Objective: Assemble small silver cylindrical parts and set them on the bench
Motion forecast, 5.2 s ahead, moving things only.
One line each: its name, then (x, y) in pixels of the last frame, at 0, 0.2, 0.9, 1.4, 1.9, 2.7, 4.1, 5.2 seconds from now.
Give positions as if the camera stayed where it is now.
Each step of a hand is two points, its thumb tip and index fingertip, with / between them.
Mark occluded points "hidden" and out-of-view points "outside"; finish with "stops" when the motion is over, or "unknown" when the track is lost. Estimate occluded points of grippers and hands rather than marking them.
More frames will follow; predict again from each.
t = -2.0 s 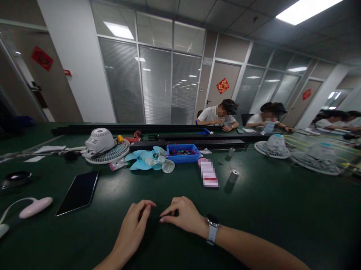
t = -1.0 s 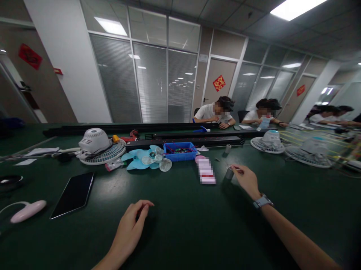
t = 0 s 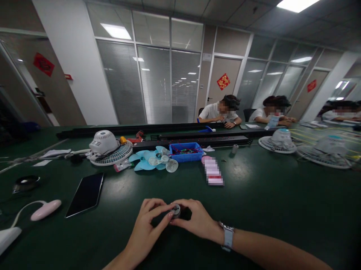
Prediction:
silver metal cylinder: (176, 211) (176, 212) (204, 184) (240, 173) (239, 176) (239, 176) (174, 216) (239, 173)
tiny metal insert: (176, 207) (176, 207) (168, 213) (166, 215) (166, 215) (240, 167) (175, 211) (166, 217)
left hand: (170, 213)/(175, 205) (175, 208)/(177, 206) (167, 215)/(169, 210) (159, 204)/(165, 201) (155, 203)/(158, 209) (153, 205)/(158, 210) (174, 209)/(178, 209) (150, 198)/(155, 198)
right hand: (170, 226)/(168, 209) (170, 227)/(169, 209) (201, 189)/(200, 179) (238, 171)/(244, 164) (167, 229)/(164, 212) (244, 171)/(243, 169) (170, 229)/(170, 214) (235, 173)/(238, 170)

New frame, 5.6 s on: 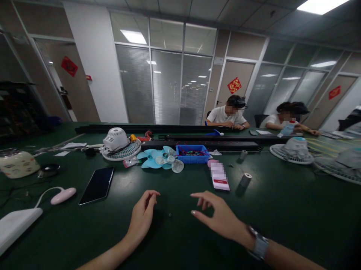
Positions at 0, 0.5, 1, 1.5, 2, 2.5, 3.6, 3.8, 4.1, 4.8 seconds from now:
silver metal cylinder: (245, 181) (245, 181) (245, 181) (245, 181) (245, 181) (250, 180) (176, 222) (177, 222) (206, 200) (254, 198)
tiny metal insert: (170, 215) (169, 218) (246, 172) (249, 175) (247, 175) (250, 176) (174, 200) (170, 214) (173, 220) (171, 217)
left hand: (155, 196)/(158, 197) (158, 196)/(161, 197) (157, 196)/(160, 198) (156, 196)/(159, 197) (156, 197)/(160, 197) (158, 199)/(162, 199) (171, 205)/(173, 202) (168, 213)/(170, 210) (171, 220)/(173, 216) (156, 200)/(160, 197)
right hand: (200, 210)/(197, 193) (170, 223)/(168, 217) (246, 172)/(245, 171) (250, 175)/(250, 174) (248, 177)/(247, 176) (242, 181)/(248, 174) (173, 233)/(174, 213) (172, 235)/(173, 214) (203, 203)/(204, 191) (221, 194)/(224, 184)

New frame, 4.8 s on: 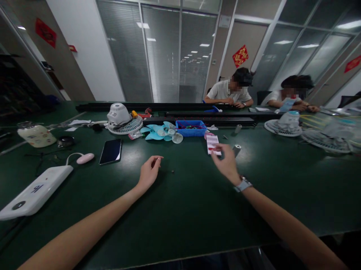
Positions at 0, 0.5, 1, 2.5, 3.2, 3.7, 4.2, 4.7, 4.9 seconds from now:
silver metal cylinder: (236, 150) (236, 150) (236, 150) (180, 168) (177, 169) (203, 151) (240, 148) stops
tiny metal insert: (172, 171) (168, 174) (233, 146) (180, 165) (171, 170) (171, 167) (170, 172) stops
left hand: (160, 159)/(163, 159) (161, 162)/(164, 162) (162, 162)/(164, 162) (175, 171)/(177, 163) (170, 168)/(171, 167) (169, 168)/(171, 164) (159, 162)/(162, 163) stops
right hand: (212, 153)/(214, 146) (169, 177)/(169, 172) (233, 144)/(233, 145) (177, 174)/(176, 164) (175, 177)/(174, 165) (200, 155)/(201, 147) (236, 146)/(243, 142) (169, 176)/(170, 168) (169, 175)/(169, 171)

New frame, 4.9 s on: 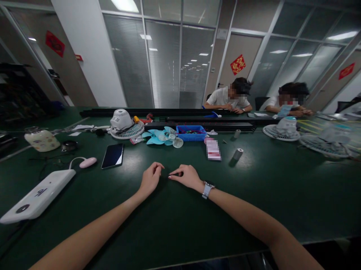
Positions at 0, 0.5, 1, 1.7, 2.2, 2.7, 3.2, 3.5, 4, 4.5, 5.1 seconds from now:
silver metal cylinder: (237, 154) (237, 154) (237, 154) (238, 153) (185, 169) (181, 173) (180, 174) (180, 173) (219, 150) (235, 154) (235, 154)
tiny metal insert: (169, 175) (238, 147) (239, 149) (239, 150) (185, 166) (182, 169) (181, 170) (175, 163) (175, 172) (173, 177) (172, 177)
left hand: (160, 166)/(164, 169) (161, 166)/(164, 169) (162, 167)/(165, 169) (162, 167)/(165, 169) (170, 171)/(171, 164) (180, 171)/(181, 168) (179, 170)/(180, 169) (173, 166)/(175, 164) (173, 173)/(173, 170) (160, 167)/(164, 170) (160, 167)/(164, 171)
right hand: (170, 178)/(170, 174) (239, 146)/(238, 146) (240, 147)/(240, 148) (235, 151)/(240, 149) (182, 173)/(182, 164) (177, 179)/(175, 170) (176, 181)/(176, 173) (177, 181)/(176, 171) (214, 154)/(215, 151) (226, 151)/(235, 144) (174, 178)/(173, 175)

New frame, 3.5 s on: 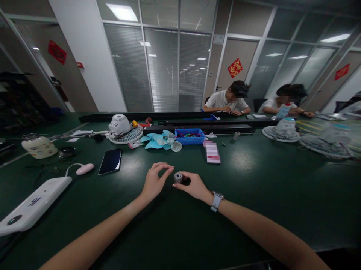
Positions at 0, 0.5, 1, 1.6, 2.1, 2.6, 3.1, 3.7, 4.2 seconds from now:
silver metal cylinder: (178, 178) (217, 154) (234, 158) (234, 158) (234, 158) (234, 158) (237, 156) (180, 175) (176, 180)
tiny metal insert: (173, 168) (173, 177) (171, 182) (170, 182) (233, 152) (234, 151) (238, 153) (181, 171) (177, 175)
left hand: (171, 171)/(173, 169) (171, 178)/(172, 175) (158, 172)/(162, 175) (158, 173)/(162, 177) (159, 173)/(163, 177) (160, 173)/(164, 177) (160, 173)/(164, 177) (170, 178)/(172, 170) (175, 176)/(176, 174)
right hand: (175, 187)/(174, 177) (212, 158)/(214, 154) (225, 155)/(234, 147) (172, 183)/(172, 180) (236, 151)/(235, 152) (236, 151)/(235, 152) (233, 154)/(235, 150) (179, 180)/(179, 165) (173, 186)/(172, 176)

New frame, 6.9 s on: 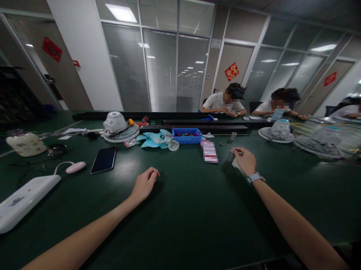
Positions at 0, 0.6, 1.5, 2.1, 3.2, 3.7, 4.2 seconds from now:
silver metal cylinder: (231, 157) (233, 154) (171, 178) (186, 168) (231, 157) stops
tiny metal insert: (233, 150) (234, 151) (173, 174) (168, 180) (164, 181) (231, 150) (233, 151)
left hand: (156, 171)/(159, 177) (157, 172)/(160, 177) (172, 176)/(173, 173) (166, 180)/(167, 179) (155, 169)/(158, 170) stops
right hand: (233, 150)/(233, 150) (228, 153)/(231, 151) (167, 187)/(168, 174) (184, 174)/(184, 165) (164, 183)/(164, 180) (230, 147)/(231, 148) (234, 150)/(234, 151)

